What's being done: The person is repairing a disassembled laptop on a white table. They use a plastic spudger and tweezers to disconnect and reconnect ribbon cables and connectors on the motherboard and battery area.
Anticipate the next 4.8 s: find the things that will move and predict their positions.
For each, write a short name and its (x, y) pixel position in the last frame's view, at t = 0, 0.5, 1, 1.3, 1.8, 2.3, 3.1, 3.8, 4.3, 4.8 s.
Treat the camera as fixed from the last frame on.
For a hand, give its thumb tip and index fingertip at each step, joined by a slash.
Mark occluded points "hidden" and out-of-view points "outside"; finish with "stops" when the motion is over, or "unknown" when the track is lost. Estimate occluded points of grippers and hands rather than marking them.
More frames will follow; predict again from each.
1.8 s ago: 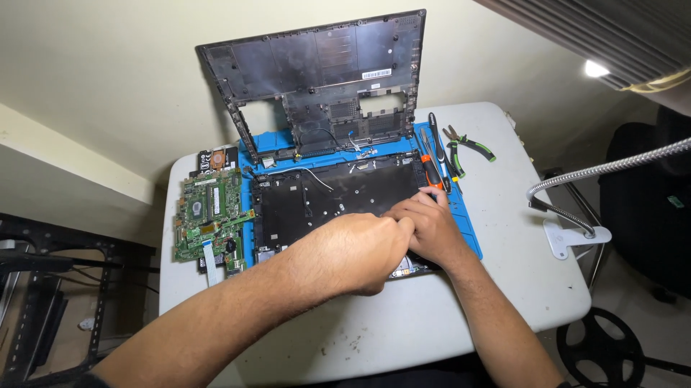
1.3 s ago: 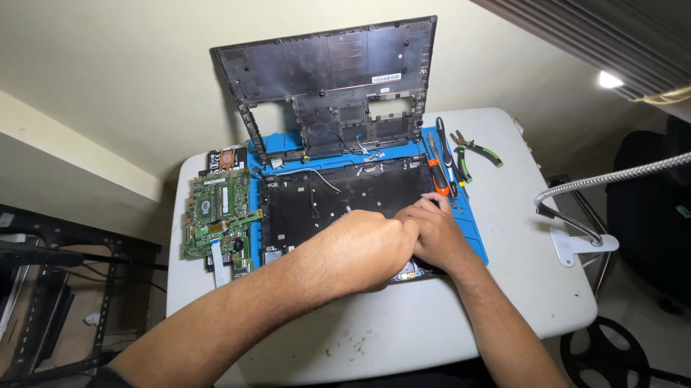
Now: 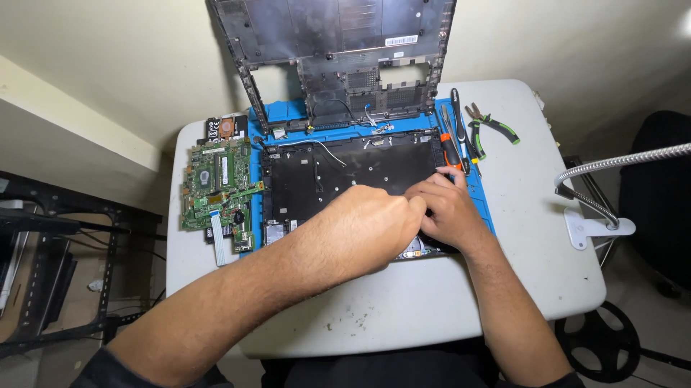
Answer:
black precision screwdriver: hidden (369, 207) (349, 198) (353, 198) (361, 202) (368, 241) (372, 241) hidden hidden hidden
left hand: (394, 219)/(392, 223) (356, 184)/(331, 197) (317, 182)/(291, 213) (330, 183)/(307, 208) (344, 190)/(324, 207) (358, 245)/(347, 242) (359, 244)/(353, 239) (421, 240)/(409, 244) (413, 235)/(405, 232) (409, 254)/(411, 212)
right hand: (406, 204)/(408, 206) (409, 193)/(397, 196) (403, 196)/(403, 196) (399, 200)/(400, 199) (396, 203)/(396, 196) (413, 185)/(408, 184) (412, 186)/(407, 185) stops

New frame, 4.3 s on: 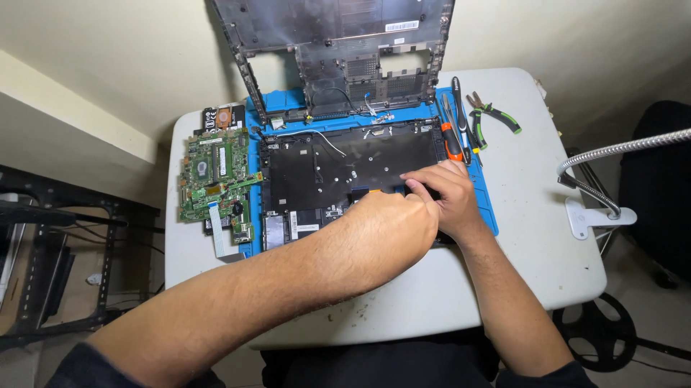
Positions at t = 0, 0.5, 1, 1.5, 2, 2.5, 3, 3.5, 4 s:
left hand: (414, 225)/(406, 222) (410, 244)/(413, 202) (406, 233)/(401, 224) (400, 232)/(396, 232) (404, 219)/(399, 225) (406, 222)/(397, 228) (326, 195)/(303, 214) (294, 196)/(279, 231) (329, 201)/(319, 224)
right hand: (409, 179)/(404, 178) (409, 179)/(405, 179) (410, 180)/(406, 179) (409, 179)/(404, 179) (408, 180)/(404, 180) (408, 181)/(404, 180) (410, 183)/(401, 184) (403, 191)/(405, 188) (385, 197)/(385, 197)

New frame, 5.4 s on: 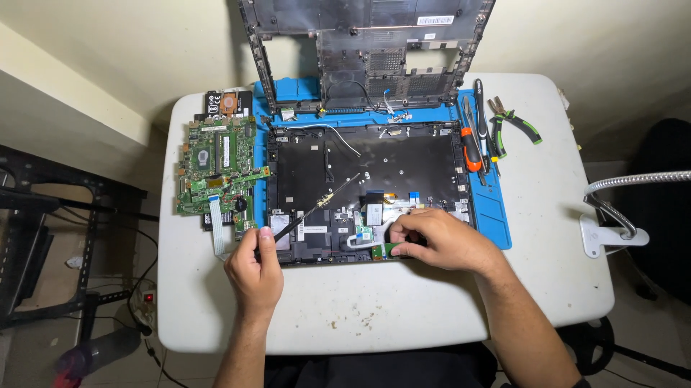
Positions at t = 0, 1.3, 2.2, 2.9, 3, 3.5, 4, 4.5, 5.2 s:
black precision screwdriver: (313, 209) (308, 215) (419, 241) hidden hidden hidden hidden hidden hidden
small green circuit board with ribbon cables: (387, 251) (413, 114) (422, 114) stops
left hand: (259, 231)/(269, 253) (259, 242)/(270, 255) (417, 253)/(388, 244) (429, 241)/(415, 240) (426, 240)/(415, 239) (431, 235)/(424, 239) (471, 244)/(463, 252) (481, 261)/(463, 273) (473, 244)/(461, 250)
right hand: (391, 255)/(396, 245) (433, 105)/(418, 104) (427, 198)/(428, 185) (427, 197)/(430, 182) (428, 198)/(430, 182) (427, 198)/(429, 183) stops

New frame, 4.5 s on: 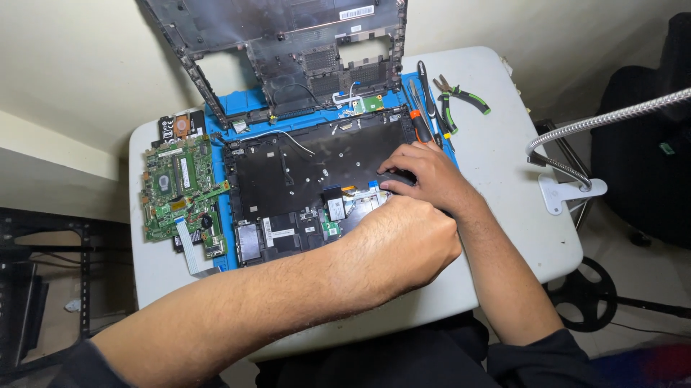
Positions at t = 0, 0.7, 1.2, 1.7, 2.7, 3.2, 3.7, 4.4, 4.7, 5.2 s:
black precision screwdriver: hidden hidden hidden hidden hidden hidden (318, 196) (314, 201) (313, 207) (301, 204)
left hand: (427, 235)/(412, 250) (417, 221)/(407, 228) (421, 235)/(415, 238) (420, 218)/(414, 219) (422, 217)/(423, 215) (424, 212)/(417, 213) (312, 207)/(296, 198) (294, 210)/(286, 211) (311, 211)/(301, 213) (285, 219)/(274, 222)
right hand: (381, 187)/(383, 170) (383, 189)/(383, 171) (382, 187)/(383, 171) (383, 188)/(383, 171) (384, 187)/(385, 170) (386, 187)/(386, 171) (385, 174)/(382, 163) (379, 169)/(384, 152) (352, 189)/(355, 184) (360, 187)/(365, 174)

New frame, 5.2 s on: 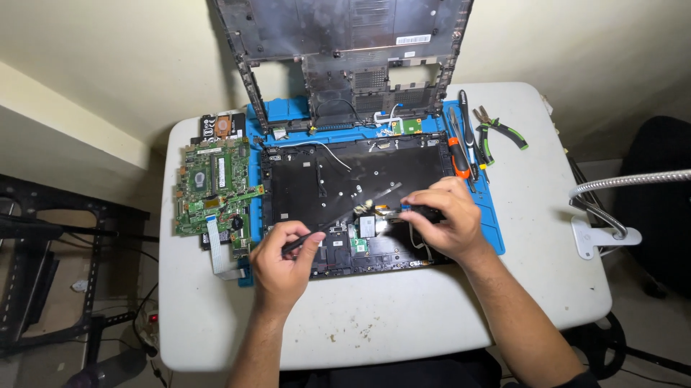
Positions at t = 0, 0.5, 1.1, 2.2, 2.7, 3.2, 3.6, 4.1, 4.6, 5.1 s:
black precision screwdriver: (337, 221) (252, 255) (245, 317) (260, 279) (258, 278) (258, 278) (258, 282) (257, 283) (258, 291) (260, 288)
metal tweezers: (453, 123) (453, 123) (453, 123) (453, 123) (453, 123) (453, 123) (453, 123) (450, 120) (453, 113) (389, 229)
left hand: (320, 234)/(308, 235) (249, 280)/(247, 274) (239, 354)/(240, 345) (260, 294)/(255, 290) (260, 288)/(249, 283) (265, 285)/(250, 281) (263, 286)/(251, 282) (262, 288)/(250, 285) (262, 294)/(253, 294) (384, 241)/(391, 221)
right hand: (398, 211)/(406, 199) (460, 162)/(466, 158) (464, 161)/(470, 157) (482, 153)/(487, 151) (461, 159)/(470, 155) (462, 143)/(471, 158) (463, 141)/(463, 151) (455, 136)/(465, 147) (476, 131)/(476, 140) (395, 216)/(415, 215)

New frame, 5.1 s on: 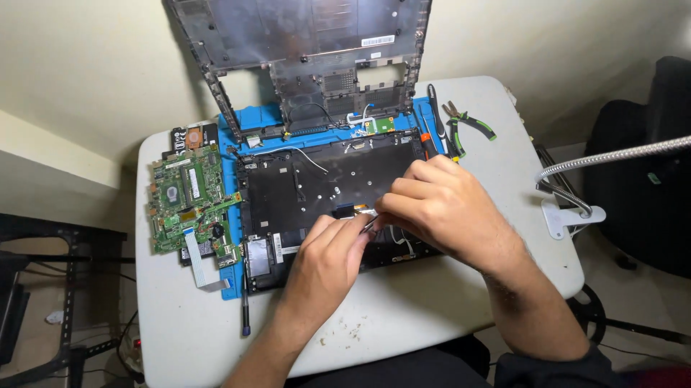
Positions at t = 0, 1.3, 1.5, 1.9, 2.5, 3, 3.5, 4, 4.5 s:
metal tweezers: (369, 225) (390, 211) (392, 211) (394, 210) (392, 210) (387, 210) (383, 210) (301, 197) (276, 208)
white ribbon cable with tiny board: (398, 239) (398, 239) (398, 239) (398, 239) (398, 239) (398, 239) (400, 239) (336, 189) (308, 187)
left hand: (366, 238)/(371, 218) (398, 226)/(394, 215) (399, 226)/(395, 214) (399, 226)/(397, 214) (400, 227)/(397, 214) (397, 226)/(393, 217) (395, 226)/(388, 217) (318, 194)/(308, 192) (301, 201)/(290, 199)
right hand: (373, 212)/(393, 209) (400, 172)/(404, 168) (400, 173)/(404, 168) (401, 173)/(403, 168) (400, 172)/(404, 166) (400, 172)/(404, 167) (400, 173)/(404, 167) (408, 163)/(395, 166) (345, 191)/(343, 187)

